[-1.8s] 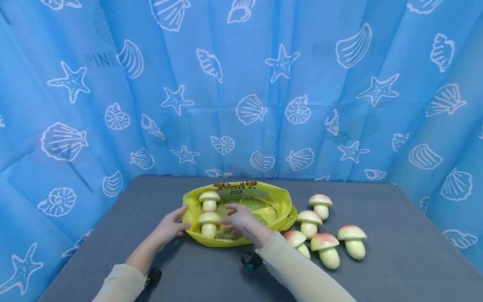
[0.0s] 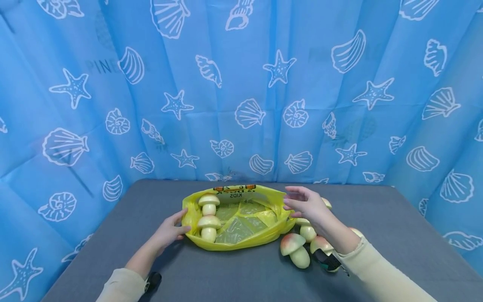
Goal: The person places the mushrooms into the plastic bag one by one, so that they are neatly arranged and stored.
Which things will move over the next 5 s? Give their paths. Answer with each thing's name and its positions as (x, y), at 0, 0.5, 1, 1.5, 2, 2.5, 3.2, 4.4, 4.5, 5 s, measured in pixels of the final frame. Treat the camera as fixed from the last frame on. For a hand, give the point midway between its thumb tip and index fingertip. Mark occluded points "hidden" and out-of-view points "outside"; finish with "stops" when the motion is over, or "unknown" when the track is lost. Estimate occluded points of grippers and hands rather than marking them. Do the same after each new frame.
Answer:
toy mushroom with pink-tinged cap: (356, 235) (356, 235) (356, 235) (356, 235) (356, 235) (356, 235) (351, 243) (350, 233) (350, 229) (348, 226)
right hand: (289, 194) (304, 194) (319, 192) (334, 202) (346, 221) (349, 228) (351, 232) (351, 221) (352, 218) (351, 213)

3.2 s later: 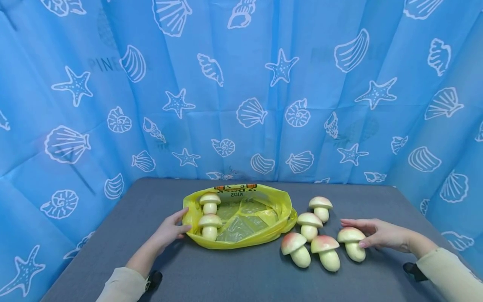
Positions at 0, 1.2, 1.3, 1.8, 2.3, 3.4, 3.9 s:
toy mushroom with pink-tinged cap: (352, 242) (352, 233) (352, 229) (351, 226) (336, 221) (307, 210) (297, 209)
right hand: (352, 232) (352, 221) (353, 218) (353, 213) (339, 209) (310, 199) (301, 197)

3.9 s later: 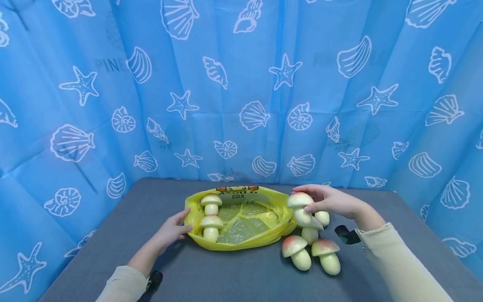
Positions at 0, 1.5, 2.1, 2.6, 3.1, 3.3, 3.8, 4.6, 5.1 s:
toy mushroom with pink-tinged cap: (301, 208) (282, 205) (265, 202) (251, 201) (238, 201) (235, 200) (232, 200) (232, 203) (232, 204)
right hand: (303, 199) (284, 197) (267, 194) (254, 195) (241, 193) (238, 192) (235, 194) (238, 198) (238, 198)

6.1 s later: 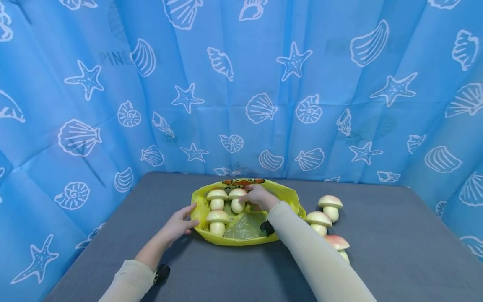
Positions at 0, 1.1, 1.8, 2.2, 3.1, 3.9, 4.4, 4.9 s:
right hand: (245, 193) (264, 190) (285, 188) (298, 187) (321, 194) (333, 193) (337, 197) (335, 199)

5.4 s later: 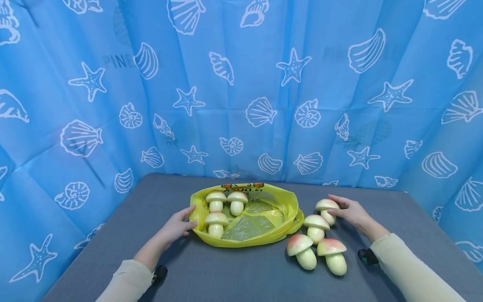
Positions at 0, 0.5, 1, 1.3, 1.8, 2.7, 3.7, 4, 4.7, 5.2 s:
toy mushroom with pink-tinged cap: (328, 211) (331, 210) (335, 208) (334, 208) (329, 208) (310, 205) (294, 201) (285, 203) (270, 204) (260, 208)
right hand: (333, 202) (337, 200) (340, 199) (339, 199) (335, 198) (317, 195) (299, 192) (292, 194) (276, 197) (267, 200)

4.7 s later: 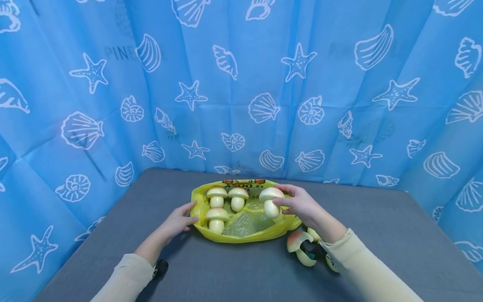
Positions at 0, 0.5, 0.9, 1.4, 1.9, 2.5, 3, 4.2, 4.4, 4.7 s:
toy mushroom with pink-tinged cap: (272, 201) (262, 205) (255, 211) (244, 217) (241, 220) stops
right hand: (278, 194) (268, 197) (262, 203) (251, 209) (246, 213) (245, 215) (247, 213) (276, 200) (282, 199) (289, 197)

